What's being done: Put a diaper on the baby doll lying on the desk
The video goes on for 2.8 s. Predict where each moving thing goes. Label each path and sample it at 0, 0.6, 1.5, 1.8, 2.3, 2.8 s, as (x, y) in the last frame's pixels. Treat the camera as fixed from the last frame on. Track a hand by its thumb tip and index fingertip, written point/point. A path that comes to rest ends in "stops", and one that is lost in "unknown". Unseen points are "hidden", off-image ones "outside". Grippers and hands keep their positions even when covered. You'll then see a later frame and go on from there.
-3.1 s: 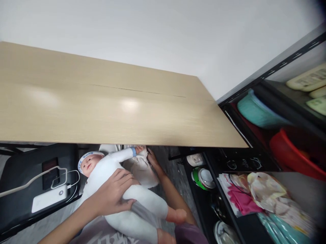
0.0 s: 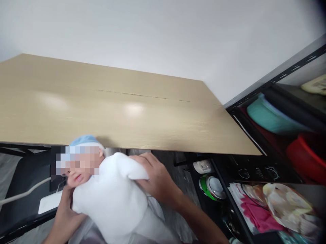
baby doll in white outfit: (121, 207) (140, 170) (135, 125) (135, 113) (135, 96) (136, 91)
left hand: (92, 199)/(80, 182) (111, 155)/(107, 143) (117, 117)/(106, 115) (118, 106)/(109, 105) (121, 92)/(111, 91) (122, 87)/(113, 86)
right hand: (134, 174)/(128, 158) (166, 154)/(166, 145) (156, 123)/(160, 122) (152, 110)/(157, 109) (149, 95)/(154, 96) (148, 90)/(154, 92)

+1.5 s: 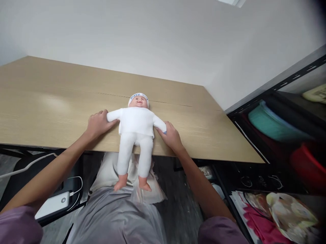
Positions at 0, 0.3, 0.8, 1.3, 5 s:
baby doll in white outfit: (137, 129) (136, 117) (137, 101) (137, 96) (137, 93)
left hand: (118, 121)/(107, 118) (120, 109)/(110, 108) (123, 95)/(113, 94) (124, 90)/(114, 89) (117, 161)/(119, 161)
right hand: (157, 127)/(161, 126) (154, 115)/(158, 113) (151, 99)/(155, 100) (150, 94)/(156, 96) unknown

